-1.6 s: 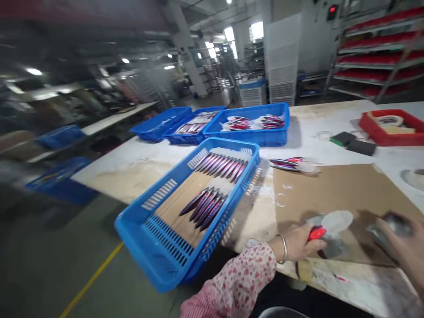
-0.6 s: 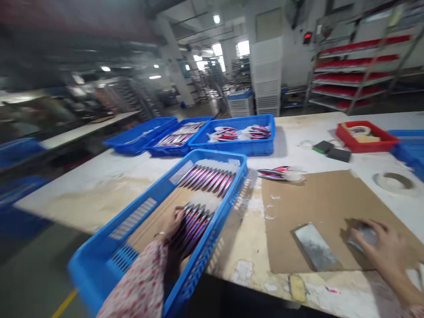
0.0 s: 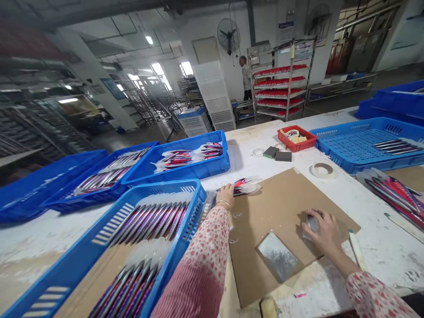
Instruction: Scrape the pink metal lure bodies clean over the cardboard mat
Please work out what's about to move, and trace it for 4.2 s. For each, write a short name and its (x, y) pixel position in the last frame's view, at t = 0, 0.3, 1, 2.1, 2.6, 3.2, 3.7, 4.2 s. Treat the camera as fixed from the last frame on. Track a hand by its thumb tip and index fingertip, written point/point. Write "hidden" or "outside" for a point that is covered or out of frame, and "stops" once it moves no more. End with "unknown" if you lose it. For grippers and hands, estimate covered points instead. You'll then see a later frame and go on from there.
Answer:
pink and purple lure with clear lip: hidden (229, 192) (252, 243) (257, 231) stops
cream-handled scraper knife: (356, 250) (356, 250) (365, 255) (304, 245) (301, 231) (294, 240) (298, 261) (298, 268)
left hand: (231, 195)/(236, 185) (230, 197)/(234, 192) (255, 251)/(264, 245) (263, 233)/(268, 237) stops
right hand: (305, 222)/(306, 213) (305, 221)/(305, 213) (357, 247)/(365, 246) (284, 239)/(283, 242) (289, 235)/(293, 244) (285, 244)/(288, 243) (279, 254)/(285, 254) (280, 258)/(283, 260)

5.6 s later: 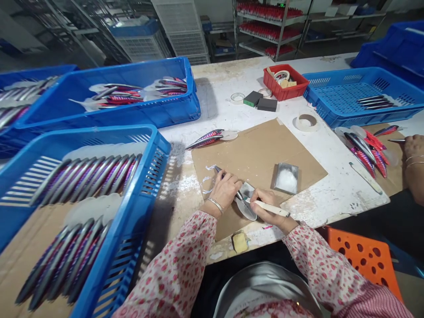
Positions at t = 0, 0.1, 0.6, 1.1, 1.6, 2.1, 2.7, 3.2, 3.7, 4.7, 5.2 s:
pink and purple lure with clear lip: (229, 184) (229, 184) (229, 184) (227, 184) (219, 224) (223, 227) (224, 218) (226, 202) stops
cream-handled scraper knife: (268, 207) (268, 207) (268, 208) (276, 198) (285, 191) (284, 195) (289, 195) (271, 214) (271, 212) (275, 212) (275, 212)
left hand: (236, 184)/(240, 187) (236, 184)/(239, 187) (238, 185)/(240, 188) (235, 186)/(238, 189) (233, 207)/(235, 208) (245, 219)/(240, 212) (240, 207)/(242, 216) (244, 198)/(239, 195) stops
right hand: (251, 203)/(254, 207) (251, 203)/(254, 206) (251, 204)/(254, 206) (257, 195)/(259, 198) (274, 182)/(277, 191) (275, 186)/(275, 196) (269, 195)/(269, 195) (256, 204)/(259, 207) stops

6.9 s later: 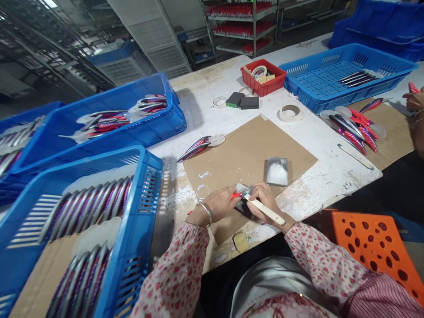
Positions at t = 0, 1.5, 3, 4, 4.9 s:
pink and purple lure with clear lip: (220, 202) (224, 212) stops
cream-handled scraper knife: (266, 210) (244, 178) (242, 177) (295, 166) (298, 181)
worn gray sanding sponge: (276, 171) (276, 171) (276, 171) (276, 171) (268, 180)
left hand: (239, 196)/(237, 197) (234, 208)/(238, 202) (233, 208)/(239, 203) (231, 207)/(237, 200) (236, 207)/(235, 201)
right hand: (249, 202)/(252, 203) (240, 189)/(246, 193) (239, 188)/(245, 192) (288, 174)/(292, 180) (259, 191)/(258, 179)

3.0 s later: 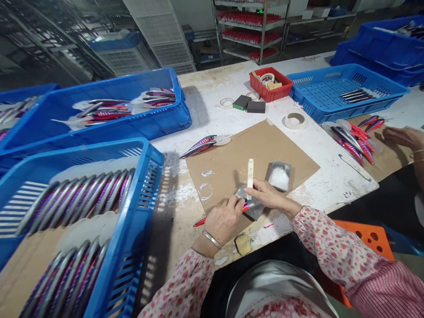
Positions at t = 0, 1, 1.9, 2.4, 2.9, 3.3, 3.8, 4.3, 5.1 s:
cream-handled scraper knife: (250, 178) (300, 171) (303, 187) stops
worn gray sanding sponge: (279, 177) (279, 177) (273, 183) (255, 184) (247, 185) (258, 182) (254, 183) (250, 186) (265, 171)
right hand: (244, 189)/(249, 193) (292, 179)/(295, 185) (264, 193)/(262, 181) (248, 188)/(248, 186) (246, 189)/(245, 186) (249, 187)/(248, 186) (249, 184)/(248, 182) (250, 191)/(248, 188) (254, 178)/(253, 175)

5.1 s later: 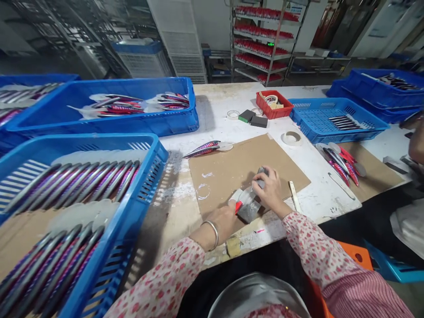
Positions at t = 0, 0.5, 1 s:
pink and purple lure with clear lip: (226, 218) (230, 226) (226, 226)
worn gray sanding sponge: (262, 179) (247, 192) (252, 182)
right hand: (251, 184)/(250, 182) (244, 190)/(243, 188) (244, 188)/(243, 187)

